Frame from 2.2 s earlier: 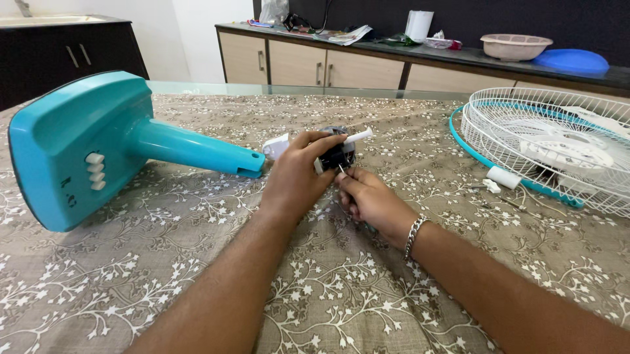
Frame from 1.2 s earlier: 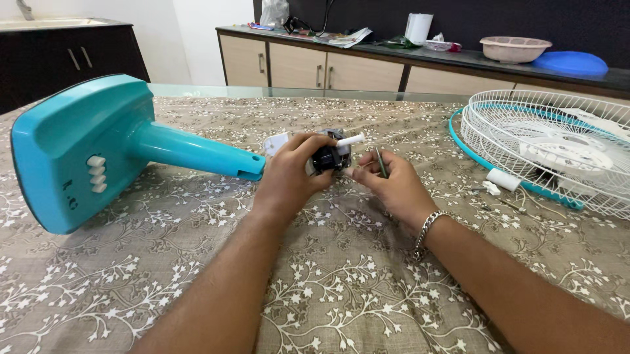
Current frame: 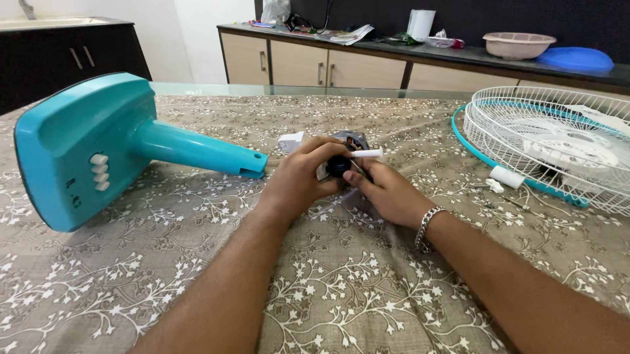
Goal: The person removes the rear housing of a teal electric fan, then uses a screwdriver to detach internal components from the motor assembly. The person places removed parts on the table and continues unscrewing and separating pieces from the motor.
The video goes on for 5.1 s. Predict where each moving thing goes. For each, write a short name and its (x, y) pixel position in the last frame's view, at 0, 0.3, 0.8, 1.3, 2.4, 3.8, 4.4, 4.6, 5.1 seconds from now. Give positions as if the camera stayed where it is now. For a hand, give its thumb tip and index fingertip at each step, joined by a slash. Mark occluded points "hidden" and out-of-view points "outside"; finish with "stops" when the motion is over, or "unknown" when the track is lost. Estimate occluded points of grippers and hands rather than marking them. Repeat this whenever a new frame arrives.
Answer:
green-handled screwdriver: (364, 174) (369, 174) (376, 170) (378, 165) (480, 178) (395, 164) (449, 173) (441, 183) (418, 185)
white plastic pull knob: (367, 153) (369, 155) (373, 149) (375, 145) (366, 160) (364, 167) (413, 142) (410, 146) (380, 163)
black gearbox cover plate: hidden hidden hidden hidden (353, 161) (353, 169) (396, 147) (391, 147) (365, 162)
white plastic gear shaft: hidden hidden hidden hidden hidden hidden (383, 137) (378, 138) (354, 164)
small white plastic gear: hidden hidden hidden hidden hidden hidden (387, 137) (382, 139) (352, 164)
left hand: (340, 183)/(345, 152) (343, 183)/(348, 153) (359, 186)/(348, 142) (363, 182)/(350, 136) (363, 191)/(346, 147) (355, 201)/(350, 150) (345, 188)/(341, 149) (340, 185)/(341, 148) (368, 180)/(366, 141)
right hand: (347, 176)/(345, 171) (351, 175)/(351, 170) (363, 174)/(367, 172) (370, 169)/(372, 164) (467, 188)/(475, 186) (369, 165)/(367, 181) (425, 141)/(421, 151) (421, 141)/(417, 153) (392, 160)/(378, 159)

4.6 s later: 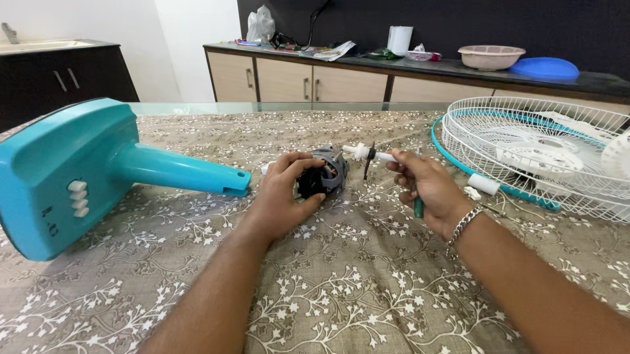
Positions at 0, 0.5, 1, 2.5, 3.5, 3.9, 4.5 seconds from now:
green-handled screwdriver: (418, 192) (396, 195) (402, 176) (409, 176) (409, 180) (408, 179) (405, 176)
white plastic pull knob: (388, 157) (359, 175) (359, 174) (369, 173) (368, 178) stops
black gearbox cover plate: (369, 159) (344, 175) (342, 177) (351, 180) (347, 181) (350, 181) (355, 184)
white plastic gear shaft: (356, 150) (333, 177) (329, 176) (338, 175) (337, 175) (338, 174) (338, 179)
small white plastic gear: (360, 151) (331, 177) (328, 176) (339, 175) (338, 175) (338, 174) (343, 179)
left hand: (322, 198)/(321, 162) (347, 192)/(344, 154) (342, 191)/(340, 156) (327, 174)/(326, 177) (327, 175)/(326, 176) (328, 175)/(326, 176) (332, 186)/(332, 174)
right hand: (397, 152)/(395, 164) (369, 172)/(358, 171) (375, 175)/(364, 167) (382, 175)/(381, 175) (373, 186)/(381, 178) (373, 186)/(377, 171) (378, 171)/(373, 175)

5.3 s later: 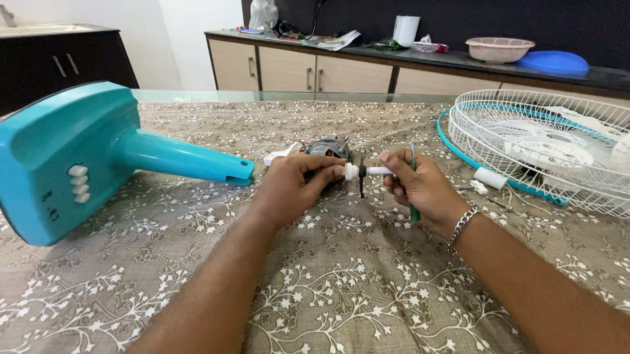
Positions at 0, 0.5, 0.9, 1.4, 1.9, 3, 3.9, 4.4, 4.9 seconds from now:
green-handled screwdriver: (414, 187) (421, 194) (463, 154) (437, 175) (424, 183) (402, 170) (434, 180) (411, 194) (429, 174)
white plastic pull knob: (380, 171) (394, 162) (439, 154) hidden hidden (437, 177) stops
black gearbox cover plate: (362, 174) (363, 173) (348, 153) (372, 156) (400, 147) (447, 174) stops
white plastic gear shaft: (349, 171) (344, 167) (329, 151) (352, 155) (360, 157) (365, 169) (430, 125) (408, 147) (452, 155)
small white plastic gear: (349, 171) (347, 167) (334, 149) (356, 154) (355, 158) (364, 169) (356, 167) hidden hidden
left hand: (338, 174)/(342, 163) (332, 172)/(334, 158) (321, 160)/(318, 144) (340, 166)/(332, 157) (341, 169)/(331, 160) (346, 170)/(342, 160) (363, 179)/(356, 157) (372, 166)/(353, 145) (276, 137)/(266, 140)
right hand: (386, 158)/(390, 172) (398, 145)/(403, 165) (436, 160)/(449, 160) (403, 151)/(402, 150) (410, 146)/(399, 151) (367, 179)/(357, 160) (439, 129)/(424, 141) (414, 152)/(409, 160) (463, 160)/(470, 160)

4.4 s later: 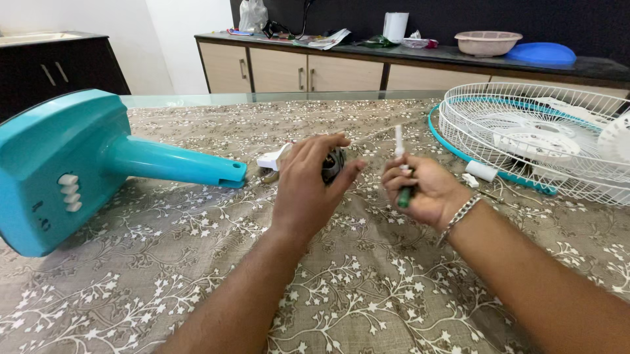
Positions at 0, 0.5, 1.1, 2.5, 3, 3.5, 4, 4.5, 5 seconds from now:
grey and black fan motor: (329, 162) (329, 162) (329, 162) (311, 165) (308, 166) (314, 161) (350, 156) (342, 152) (339, 157)
green-handled screwdriver: (405, 192) (422, 172) (446, 143) hidden hidden (415, 12) (391, 105) (378, 159) (407, 140)
white plastic gear shaft: (400, 145) (445, 152) hidden (456, 171) stops
left hand: (363, 165)/(344, 145) (267, 139)/(258, 142) (290, 160)/(285, 150) (310, 199)/(305, 148) (310, 199)/(307, 151) (313, 191)/(310, 150) (350, 181)/(345, 138) (340, 190)/(325, 128) (343, 188)/(324, 133)
right hand: (406, 150)/(401, 158) (456, 156)/(462, 155) (423, 144)/(424, 151) unknown

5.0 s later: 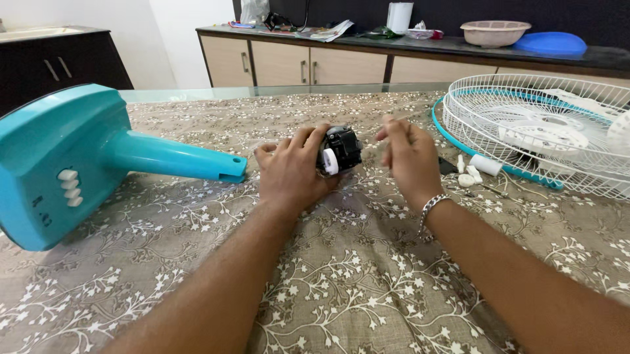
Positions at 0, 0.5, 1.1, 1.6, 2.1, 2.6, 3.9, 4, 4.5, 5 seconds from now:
grey and black fan motor: (340, 149) (329, 150) (330, 153) (326, 153) (326, 155) (330, 159) (329, 160) (329, 160) (329, 157) (323, 155)
green-handled screwdriver: (408, 133) (366, 166) (393, 103) (347, 161) (346, 146) (337, 137) (327, 138) (328, 138) (334, 136) (322, 136)
left hand: (343, 182)/(324, 125) (334, 182)/(314, 125) (332, 188)/(317, 128) (332, 183)/(316, 128) (333, 184)/(315, 128) (329, 188)/(316, 130) (330, 191)/(317, 132) (330, 191)/(316, 133) (330, 189)/(315, 131) (327, 186)/(313, 127)
right hand: (388, 126)/(382, 142) (369, 178)/(361, 154) (396, 106)/(392, 94) (337, 165)/(337, 151) (339, 154)/(339, 141) (329, 149)/(327, 115) (332, 141)/(328, 121) (334, 140)/(328, 119) (341, 146)/(325, 125) (335, 151)/(325, 135)

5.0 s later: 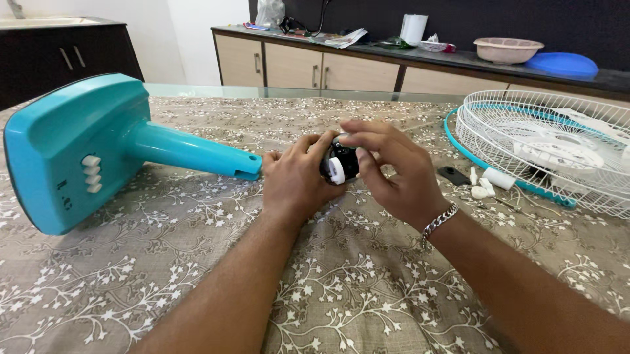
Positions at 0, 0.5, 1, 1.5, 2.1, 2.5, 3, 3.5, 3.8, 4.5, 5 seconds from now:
green-handled screwdriver: (346, 141) (351, 148) (351, 148) (358, 151) (354, 152) (353, 156) (355, 152) (366, 150) (353, 148) (367, 159) (424, 128)
right hand: (358, 157)/(350, 140) (354, 152)/(351, 133) (352, 160)/(351, 143) (359, 166)/(355, 151) (357, 168)/(353, 154) (349, 178)/(346, 162) (355, 167)/(353, 153) (366, 162)/(362, 144) (360, 160)/(359, 139) (357, 169)/(361, 146) (384, 134)/(395, 127)

